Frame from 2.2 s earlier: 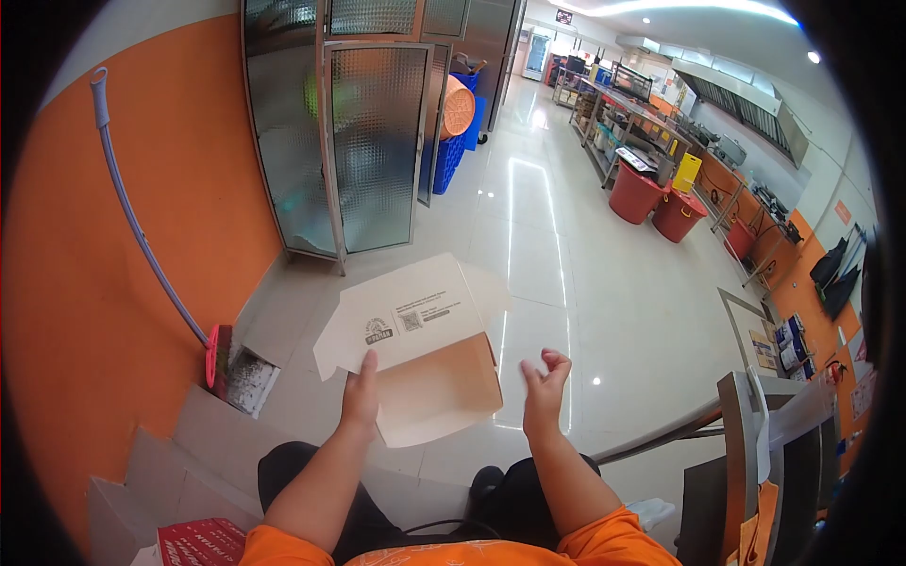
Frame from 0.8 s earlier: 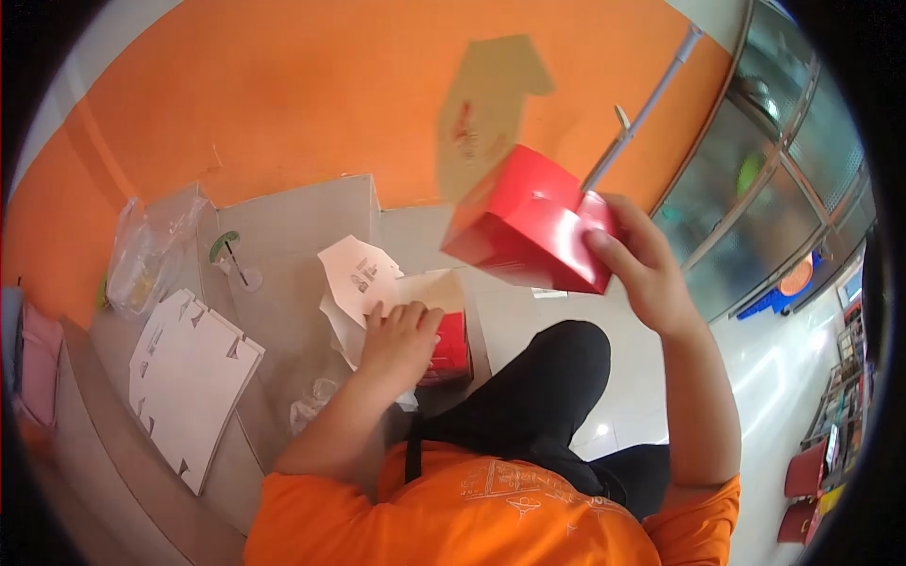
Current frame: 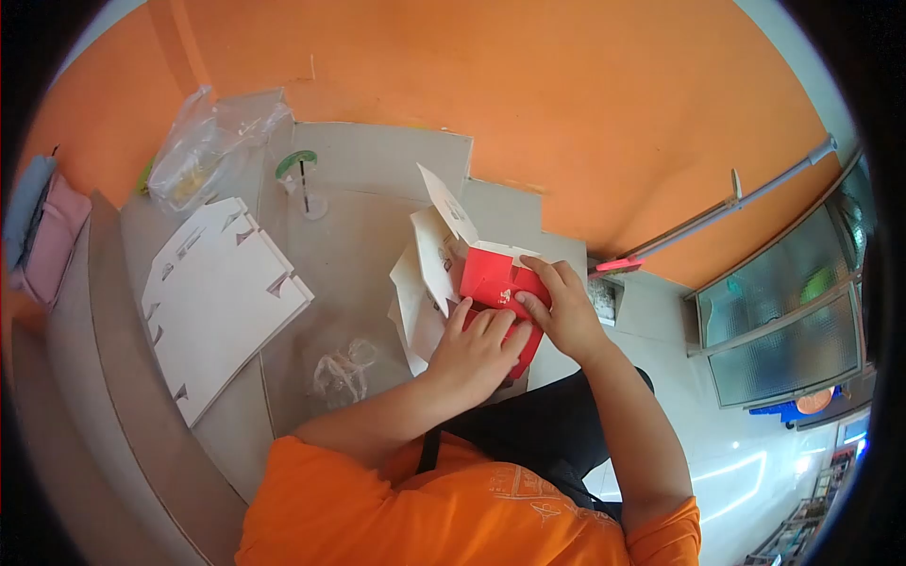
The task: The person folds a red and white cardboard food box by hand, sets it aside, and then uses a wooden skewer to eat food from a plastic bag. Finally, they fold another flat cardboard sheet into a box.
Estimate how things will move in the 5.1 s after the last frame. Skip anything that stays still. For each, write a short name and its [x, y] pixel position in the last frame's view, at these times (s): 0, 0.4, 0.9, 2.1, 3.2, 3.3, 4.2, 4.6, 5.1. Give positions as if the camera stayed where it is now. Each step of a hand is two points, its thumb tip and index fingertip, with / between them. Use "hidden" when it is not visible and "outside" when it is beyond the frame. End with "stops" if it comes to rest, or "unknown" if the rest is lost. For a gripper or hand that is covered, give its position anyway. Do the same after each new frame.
red and white cardboard food box: [493, 276] [496, 271] [490, 262] [526, 276] [517, 270] [517, 271] [523, 269] [686, 353] [698, 419]
left hand: [509, 353]/[521, 325] [514, 348]/[518, 312] [512, 345]/[510, 305] [519, 357]/[534, 338] [502, 343]/[506, 303] [498, 343]/[502, 303] [480, 342]/[467, 313] [623, 409]/[651, 358] [620, 467]/[640, 454]
right hand: [521, 300]/[526, 264] [537, 305]/[550, 266] [530, 293]/[545, 251] [531, 317]/[509, 277] [538, 301]/[516, 271] [538, 304]/[517, 274] [527, 336]/[522, 315] [651, 426]/[661, 410] [657, 474]/[683, 438]

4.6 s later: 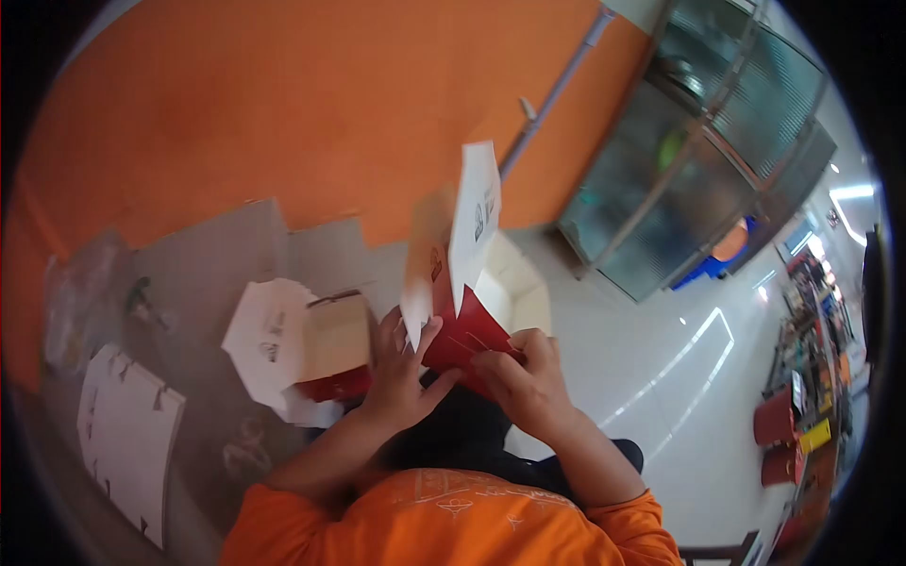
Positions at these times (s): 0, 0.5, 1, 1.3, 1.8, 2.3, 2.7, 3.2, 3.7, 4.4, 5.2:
red and white cardboard food box: [478, 290] [560, 337] [590, 341] [600, 345] [600, 340] [599, 346] [604, 341] [585, 355] [575, 349] [568, 354] [562, 347]
left hand: [454, 371]/[435, 315] [514, 418]/[525, 397] [532, 421]/[545, 400] [532, 412]/[544, 392] [543, 401]/[550, 380] [547, 406]/[551, 381] [533, 400]/[535, 369] [509, 329]/[517, 332] [499, 330]/[494, 321] [496, 325]/[500, 326] [484, 318]/[486, 317]
right hand: [485, 373]/[477, 355] [542, 408]/[540, 365] [561, 401]/[567, 368] [557, 403]/[555, 382] [552, 401]/[552, 369] [544, 395]/[550, 366] [558, 411]/[563, 383] [623, 395]/[630, 387] [624, 398]/[627, 379] [624, 377]/[612, 371] [627, 378]/[603, 367]

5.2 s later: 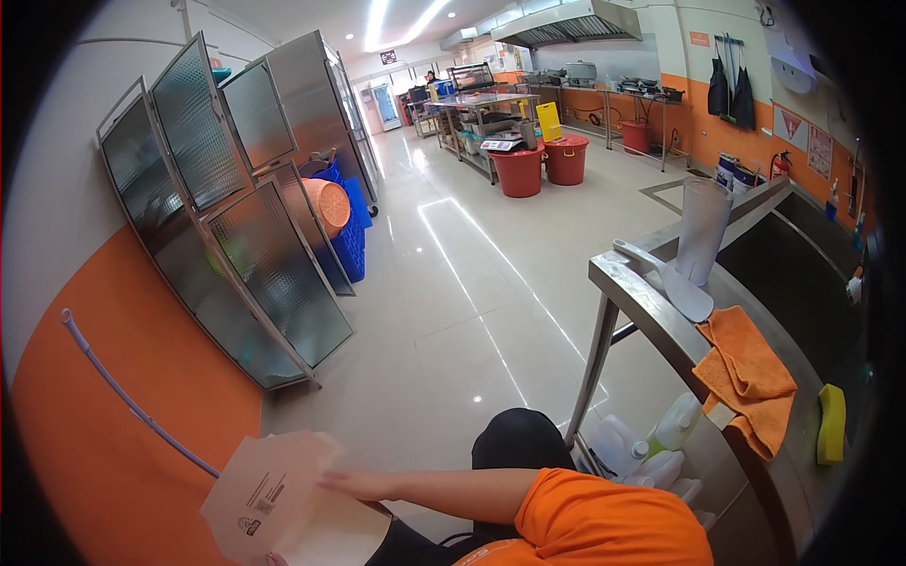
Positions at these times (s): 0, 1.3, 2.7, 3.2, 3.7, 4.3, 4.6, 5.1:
red and white cardboard food box: [300, 509] [286, 516] [288, 515] [305, 519] [311, 544] [260, 551] [266, 542] [266, 522]
left hand: [272, 558]/[281, 546] [333, 517]/[334, 523] [332, 522]/[344, 515] [292, 557]/[275, 552] outside/[290, 553] outside/[270, 564] outside/[284, 560] outside
right hand: [319, 480]/[317, 486] [344, 509]/[330, 491] [335, 513]/[329, 487] [334, 491]/[329, 476] [331, 506]/[317, 493] outside/[284, 553] outside [325, 535]/[322, 531]

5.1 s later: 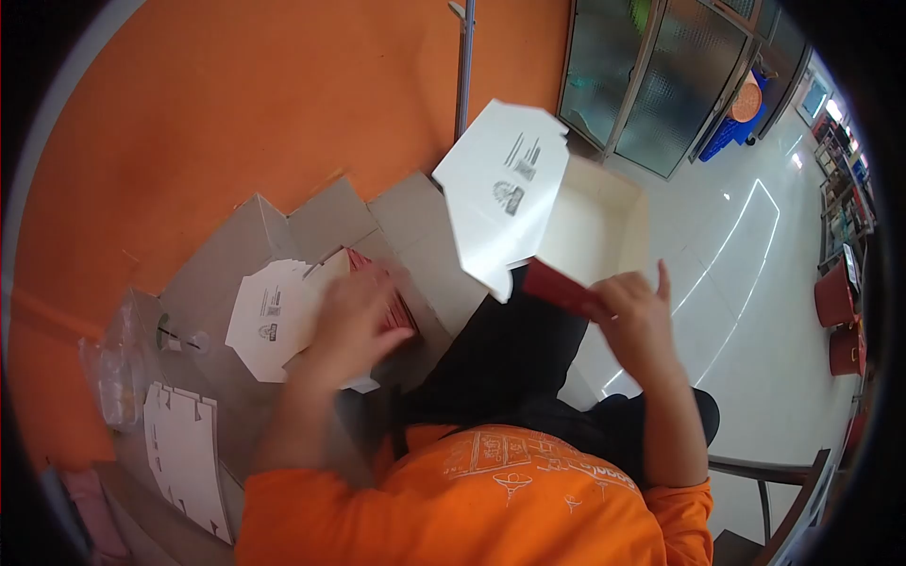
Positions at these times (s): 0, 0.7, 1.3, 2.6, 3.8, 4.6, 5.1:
red and white cardboard food box: [555, 219] [760, 231] [594, 245] [558, 218] [561, 224] [585, 243] [596, 241]
red and white cardboard food box: [314, 304] [472, 222] [509, 279] [495, 287] [509, 286] [528, 313] [541, 303]
left hand: [402, 340]/[394, 285] [475, 313]/[485, 311] [555, 338]/[569, 330] [545, 340]/[566, 325] [499, 318]/[463, 275] [521, 276]/[483, 230] [548, 299]/[492, 219]
right hand: [591, 304]/[597, 300] [802, 291]/[802, 280] [602, 286]/[631, 271] [560, 298]/[586, 297] [530, 285]/[530, 260] [561, 282]/[578, 243] [576, 269]/[608, 233]

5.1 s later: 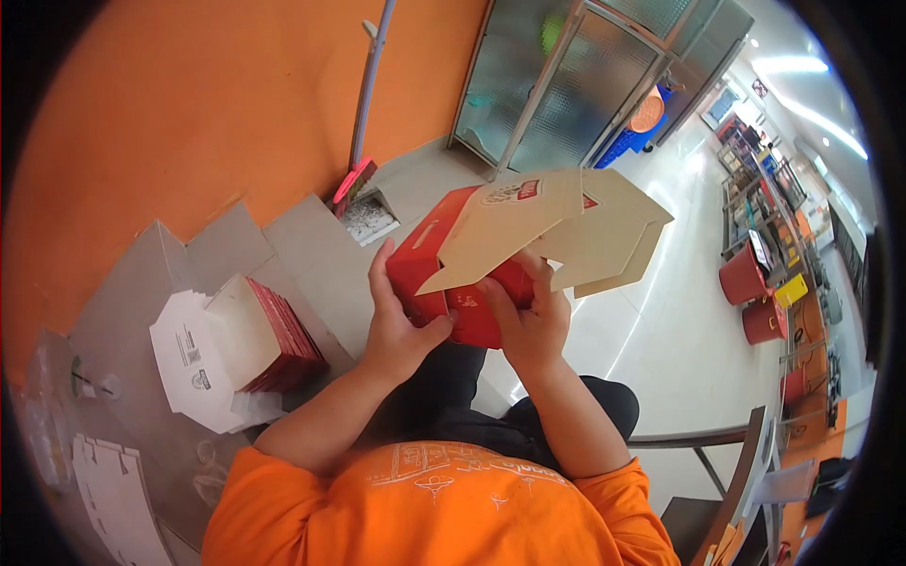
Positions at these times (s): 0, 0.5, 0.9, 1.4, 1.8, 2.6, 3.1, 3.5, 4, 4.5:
red and white cardboard food box: [495, 255] [487, 260] [476, 254] [502, 235] [485, 238] [474, 239] [489, 234] [468, 231] stops
red and white cardboard food box: [446, 318] [432, 322] [428, 313] hidden hidden hidden hidden hidden hidden hidden
left hand: [453, 315]/[392, 241] [436, 310]/[380, 241] [436, 307]/[377, 241] [437, 304]/[386, 255] [433, 318]/[400, 280] [434, 320]/[407, 280] [438, 354]/[431, 331] [446, 358]/[441, 340] stops
right hand: [479, 283]/[508, 247] [468, 285]/[490, 242] [462, 286]/[478, 244] [456, 291]/[465, 260] [436, 298]/[433, 272] [438, 322]/[431, 278] [465, 338]/[459, 320] [468, 345]/[467, 336] [462, 341]/[464, 329] [466, 357]/[462, 345]

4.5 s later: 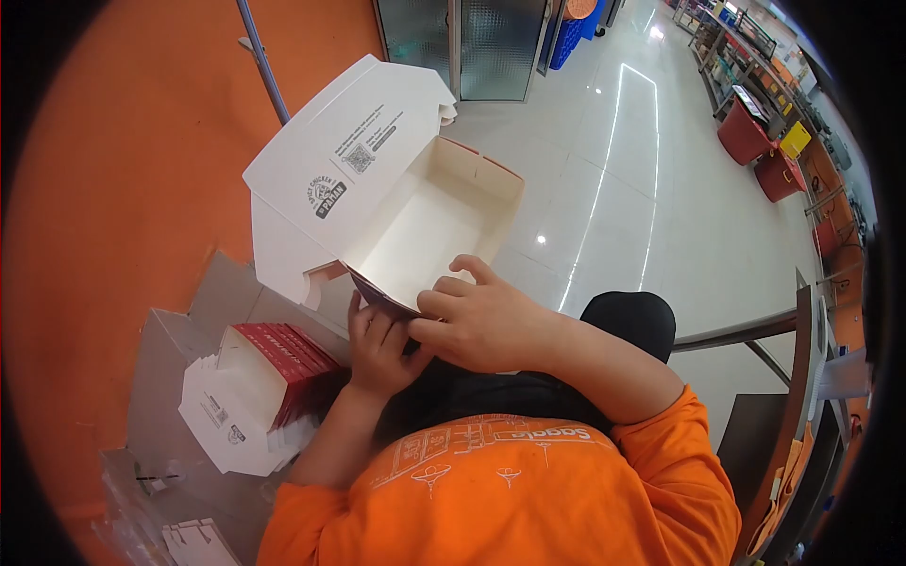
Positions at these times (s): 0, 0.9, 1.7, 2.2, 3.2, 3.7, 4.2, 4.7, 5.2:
red and white cardboard food box: [396, 201] [419, 188] [406, 254] [356, 287] [227, 396] [225, 391] [223, 381] [210, 386] [201, 400]
left hand: [431, 334]/[416, 319] [410, 323]/[386, 287] [350, 305]/[348, 291] [304, 312]/[317, 295] [230, 438]/[245, 434] [257, 425]/[218, 404] [254, 408]/[232, 401] [252, 397]/[228, 394] [252, 395]/[223, 384]
right hand: [436, 341]/[426, 329] [455, 278]/[446, 233] [492, 248]/[486, 204] [457, 267]/[436, 237] [526, 266]/[526, 253] [522, 276]/[523, 261] [527, 292]/[528, 276] [520, 320]/[521, 301] [515, 317]/[510, 298]

